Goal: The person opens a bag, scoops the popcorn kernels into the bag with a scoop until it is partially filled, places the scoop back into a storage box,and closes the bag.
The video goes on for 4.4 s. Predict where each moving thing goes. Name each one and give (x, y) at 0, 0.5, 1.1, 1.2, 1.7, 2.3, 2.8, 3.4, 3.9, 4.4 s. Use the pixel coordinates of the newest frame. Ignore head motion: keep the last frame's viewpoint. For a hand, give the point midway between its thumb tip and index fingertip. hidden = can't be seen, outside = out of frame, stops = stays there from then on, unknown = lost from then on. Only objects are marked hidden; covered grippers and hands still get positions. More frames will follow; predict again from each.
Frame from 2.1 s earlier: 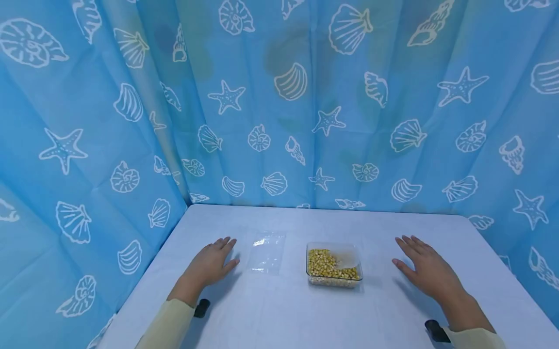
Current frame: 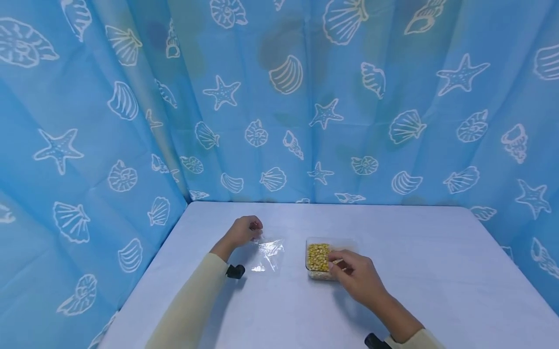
clear plastic zip bag: (267, 252) (270, 254) (284, 253) (288, 253) (298, 253) (309, 249) (304, 260) (303, 265) (307, 271) (307, 272)
left hand: (266, 229) (268, 224) (279, 228) (283, 230) (289, 230) (297, 242) (305, 246) (306, 257) (312, 264) (312, 263)
right hand: (329, 258) (318, 255) (306, 248) (307, 247) (312, 250) (322, 245) (310, 259) stops

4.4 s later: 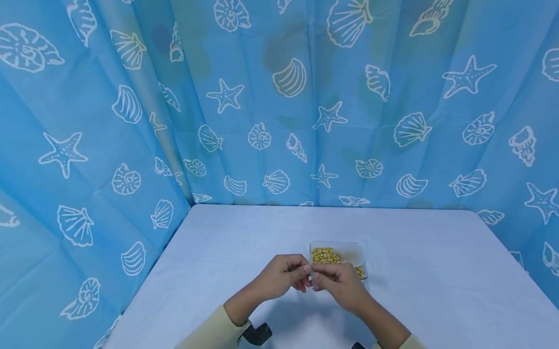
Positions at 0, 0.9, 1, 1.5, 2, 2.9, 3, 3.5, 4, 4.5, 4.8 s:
left hand: (316, 268) (313, 269) (312, 269) (311, 270) (309, 272) (308, 274) (308, 275) (306, 276) (308, 275) (307, 269) (306, 264)

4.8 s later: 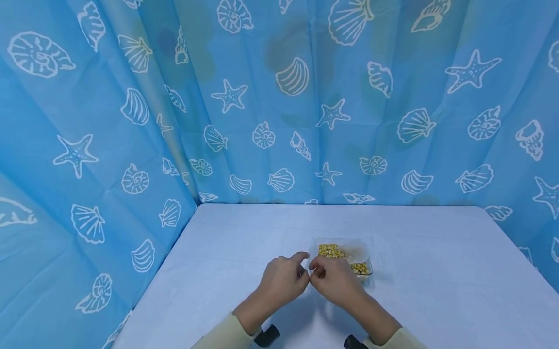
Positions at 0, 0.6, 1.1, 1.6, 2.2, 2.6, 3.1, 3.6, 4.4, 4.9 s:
left hand: (310, 260) (313, 264) (311, 260) (311, 257) (311, 261) (306, 260) (316, 259) (320, 267) (312, 261) (313, 259)
right hand: (314, 268) (314, 267) (318, 261) (318, 264) (317, 258) (321, 257) (317, 258) (312, 260) (315, 256) (317, 256)

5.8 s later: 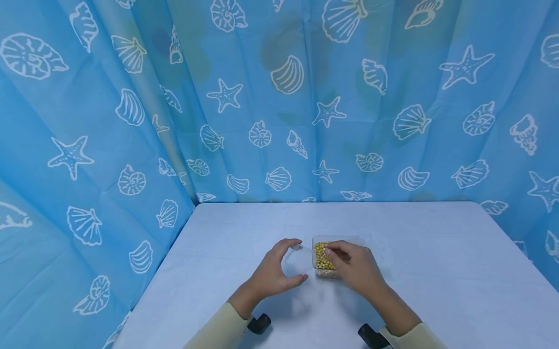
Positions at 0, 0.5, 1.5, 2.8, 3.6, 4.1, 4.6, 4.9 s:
translucent plastic scoop: (353, 249) (353, 249) (354, 244) (366, 239) (357, 241) (353, 248) (350, 249) (345, 248)
right hand: (328, 246) (374, 227) (377, 222) (394, 215) (378, 220) (375, 229) stops

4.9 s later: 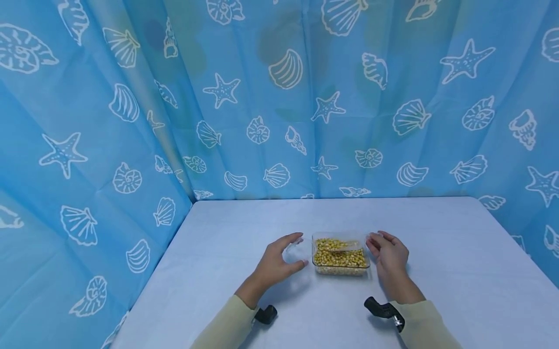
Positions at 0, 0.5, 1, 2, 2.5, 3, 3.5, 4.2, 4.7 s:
translucent plastic scoop: (345, 245) (346, 241) (345, 235) (334, 233) (332, 233) (331, 232) (330, 232) (330, 229) (335, 225)
right hand: (377, 228) (379, 227) (377, 218) (362, 214) (360, 213) (358, 210) (359, 210) (359, 207) (365, 203)

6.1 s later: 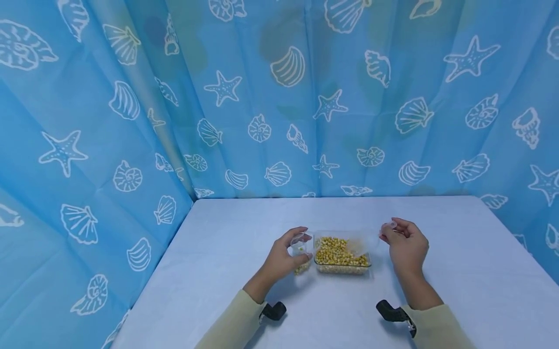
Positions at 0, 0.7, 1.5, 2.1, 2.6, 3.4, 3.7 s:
translucent plastic scoop: (360, 242) (353, 246) (351, 245) (351, 246) (349, 248) (348, 242) (348, 232)
right hand: (388, 219) (377, 230) (372, 228) (372, 227) (377, 230) (382, 226) (383, 218)

